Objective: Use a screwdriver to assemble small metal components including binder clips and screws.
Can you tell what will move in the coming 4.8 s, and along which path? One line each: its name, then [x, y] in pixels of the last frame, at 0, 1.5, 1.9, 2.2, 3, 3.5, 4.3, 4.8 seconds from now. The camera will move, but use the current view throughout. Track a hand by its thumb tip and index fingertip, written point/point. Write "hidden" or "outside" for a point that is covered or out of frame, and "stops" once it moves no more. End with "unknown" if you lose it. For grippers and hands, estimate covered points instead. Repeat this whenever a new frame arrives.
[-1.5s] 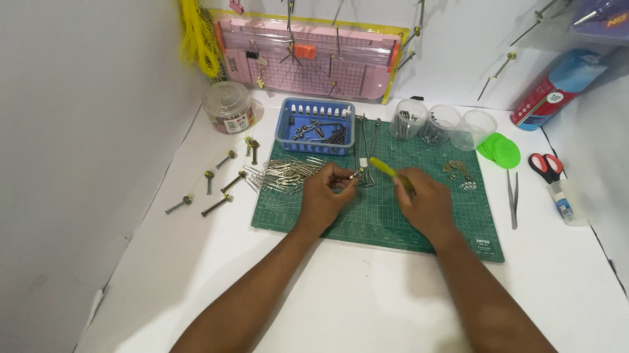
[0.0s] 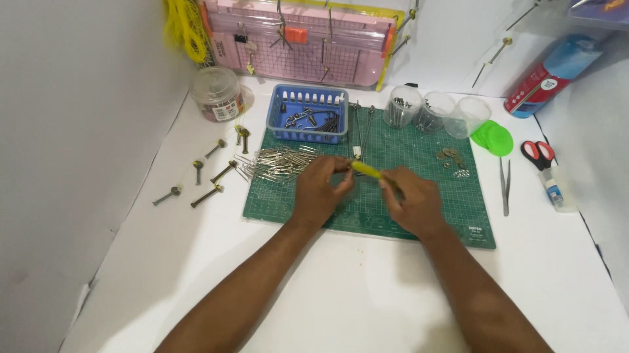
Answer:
yellow toothbrush: [376, 176] [396, 164] [397, 167] [395, 162] [387, 176] [388, 167] [373, 182] [384, 172]
right hand: [389, 177]/[389, 170] [392, 171]/[394, 165] [399, 171]/[400, 164] [393, 169]/[396, 162] [392, 176]/[395, 167] [386, 175]/[388, 170] [380, 185]/[380, 178] [386, 175]/[388, 168]

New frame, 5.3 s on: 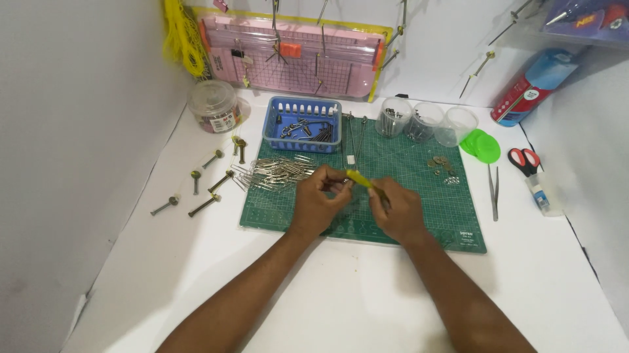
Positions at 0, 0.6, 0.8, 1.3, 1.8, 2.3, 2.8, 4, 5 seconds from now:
yellow toothbrush: [370, 185] [377, 185] [386, 172] [403, 171] [388, 176] [383, 177] [385, 173] [392, 169] [385, 178]
left hand: [351, 187]/[347, 179] [347, 183]/[343, 176] [348, 182]/[343, 177] [347, 183]/[343, 170] [347, 179]/[344, 168] [345, 175]/[345, 174] [349, 177]/[348, 173] stops
right hand: [370, 193]/[371, 184] [385, 185]/[386, 179] [384, 181]/[386, 176] [406, 173]/[409, 169] [391, 181]/[388, 181] [389, 178]/[392, 173] [383, 178]/[385, 172] [386, 178]/[390, 171] [388, 183]/[391, 177]

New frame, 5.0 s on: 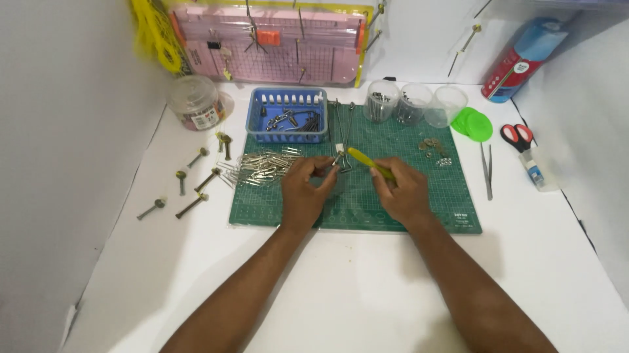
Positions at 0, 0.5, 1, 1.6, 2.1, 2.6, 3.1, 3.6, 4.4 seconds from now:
yellow toothbrush: [372, 165] [387, 155] [355, 174] [370, 171] [365, 164] [366, 169] [368, 160] [363, 174] [373, 163]
right hand: [375, 170]/[378, 163] [383, 161]/[387, 156] [361, 179]/[362, 172] [376, 170]/[378, 163] [366, 173]/[368, 168] [372, 171]/[375, 164] [366, 171]/[371, 167] [370, 174]/[373, 167] [374, 168]/[378, 161]

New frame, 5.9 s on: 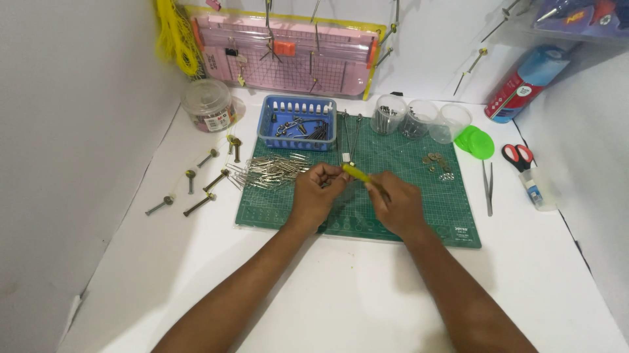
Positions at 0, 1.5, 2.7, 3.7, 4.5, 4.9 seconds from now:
yellow toothbrush: [366, 178] [392, 168] [394, 170] [372, 174] [379, 167] [370, 173]
right hand: [368, 188]/[370, 180] [391, 172]/[395, 168] [392, 173]/[396, 169] [371, 180]/[372, 176] [377, 173]/[380, 169] [371, 177]/[373, 172]

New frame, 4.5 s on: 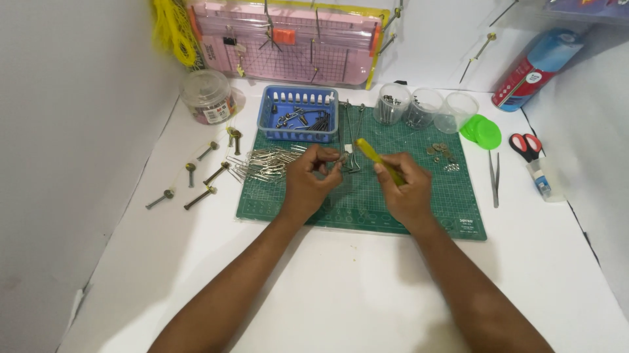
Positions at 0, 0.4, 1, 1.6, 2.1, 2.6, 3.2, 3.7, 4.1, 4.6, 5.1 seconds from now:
yellow toothbrush: [379, 161] [370, 167] [369, 172] [372, 175] [392, 156] [381, 163] [378, 160] [368, 168] [372, 165] [367, 173] [384, 160]
metal bolt with nut: [335, 163] [335, 162] [336, 164] [339, 168] [343, 168] [356, 179] [358, 182] [342, 167] [338, 167] stops
left hand: [340, 171]/[336, 161] [340, 168]/[338, 160] [340, 164]/[340, 162] [341, 168]/[343, 168] [342, 170]/[343, 170] [358, 181]/[358, 178] [363, 185]/[358, 179] [349, 169]/[346, 167] [344, 171]/[338, 172] [346, 175]/[340, 172] [346, 176]/[338, 174]
right hand: [376, 167]/[379, 163] [370, 171]/[373, 166] [371, 175]/[373, 168] [376, 174]/[382, 168] [385, 165]/[387, 161] [370, 176]/[367, 168] [369, 171]/[370, 172] [374, 169]/[373, 164] [370, 170]/[369, 165] [373, 173]/[372, 168] [381, 165]/[382, 160]

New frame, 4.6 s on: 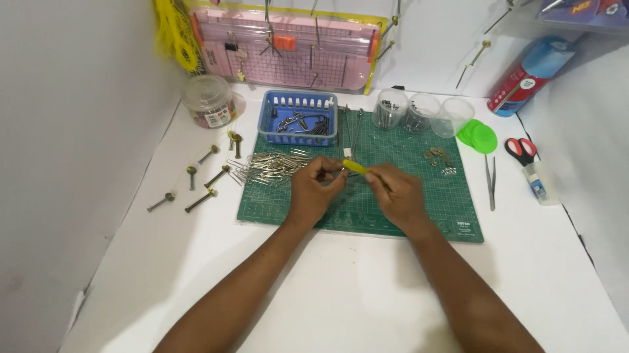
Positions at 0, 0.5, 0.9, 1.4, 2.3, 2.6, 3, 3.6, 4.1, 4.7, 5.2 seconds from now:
yellow toothbrush: [367, 173] [384, 160] [372, 167] [378, 161] [364, 175] [363, 175] [372, 165] [370, 171] [374, 169] [377, 166] [372, 168]

